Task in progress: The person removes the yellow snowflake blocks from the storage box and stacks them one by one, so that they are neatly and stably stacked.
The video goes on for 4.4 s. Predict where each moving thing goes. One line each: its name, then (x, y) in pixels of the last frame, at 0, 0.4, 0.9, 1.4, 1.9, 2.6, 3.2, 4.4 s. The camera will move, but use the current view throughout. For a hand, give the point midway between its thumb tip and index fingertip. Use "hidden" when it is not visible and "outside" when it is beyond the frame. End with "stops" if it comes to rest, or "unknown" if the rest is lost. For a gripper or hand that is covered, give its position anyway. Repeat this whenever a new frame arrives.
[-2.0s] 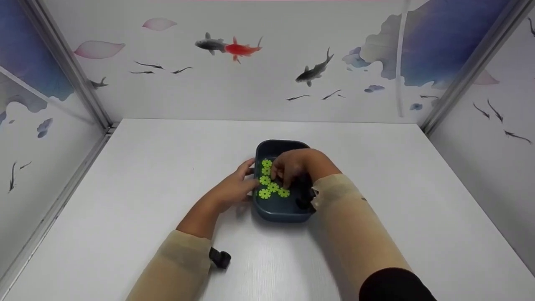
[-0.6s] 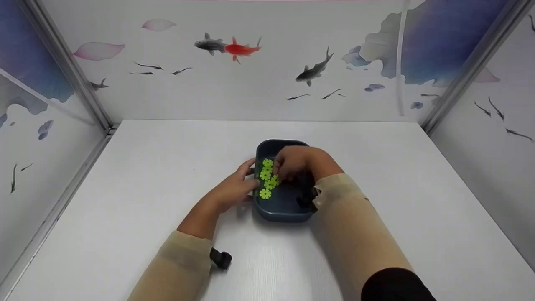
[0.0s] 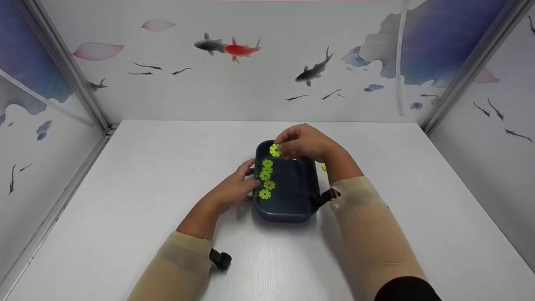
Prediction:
yellow snowflake block: (275, 150) (308, 145) (325, 151) (327, 161) stops
right hand: (282, 148) (314, 143) (331, 148) (335, 159) (336, 161) (330, 150) (291, 142) (274, 159)

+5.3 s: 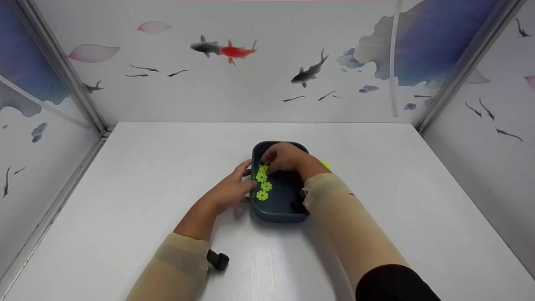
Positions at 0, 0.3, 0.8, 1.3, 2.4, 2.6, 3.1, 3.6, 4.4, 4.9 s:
yellow snowflake block: (264, 168) (265, 167) (265, 163) (266, 142) (322, 157) (323, 159) (324, 163) stops
right hand: (270, 168) (270, 168) (270, 159) (273, 137) (330, 152) (331, 155) (331, 159) (333, 158) (300, 141) (270, 145)

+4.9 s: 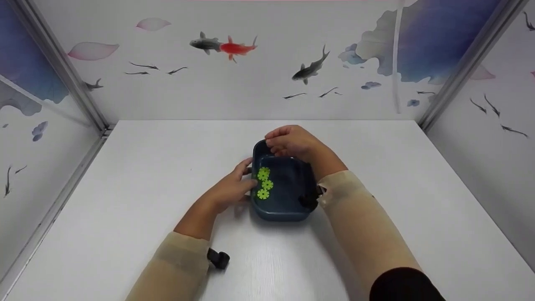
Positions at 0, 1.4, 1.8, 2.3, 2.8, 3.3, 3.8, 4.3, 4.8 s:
yellow snowflake block: (262, 176) (262, 174) (263, 172) (260, 161) (266, 140) (300, 143) (323, 149) (325, 159) (326, 161)
right hand: (271, 143) (269, 172) (269, 170) (267, 158) (273, 139) (308, 141) (329, 148) (332, 158) (334, 159)

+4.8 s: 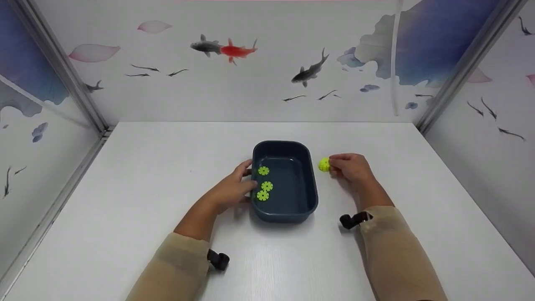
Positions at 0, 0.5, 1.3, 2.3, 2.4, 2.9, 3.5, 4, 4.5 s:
right hand: (333, 161) (333, 161) (314, 140) (268, 161) (269, 163) (270, 170) (271, 170) (269, 172) (270, 167)

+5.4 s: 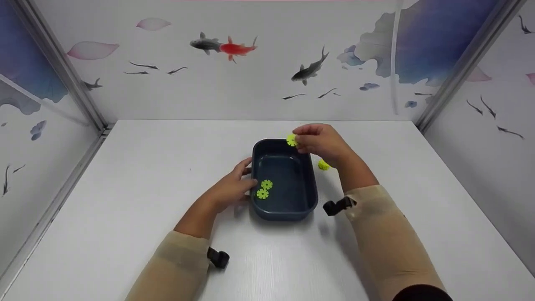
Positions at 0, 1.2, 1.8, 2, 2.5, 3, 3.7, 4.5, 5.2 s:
yellow snowflake block: (292, 140) (325, 159) stops
right hand: (298, 138) (332, 156) (331, 158) (331, 158) (328, 149) (298, 144) (266, 161) (270, 180) (271, 182)

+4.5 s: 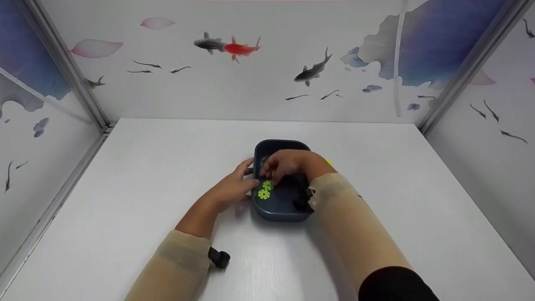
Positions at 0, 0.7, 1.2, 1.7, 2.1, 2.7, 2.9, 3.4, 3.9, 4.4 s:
yellow snowflake block: (267, 186) (266, 182) (267, 177) (267, 169) (287, 148) (323, 153) (326, 154) (327, 159) (327, 162) (326, 164)
right hand: (272, 180) (272, 183) (273, 178) (270, 167) (290, 145) (328, 149) (332, 151) (334, 157) (334, 159) (330, 149)

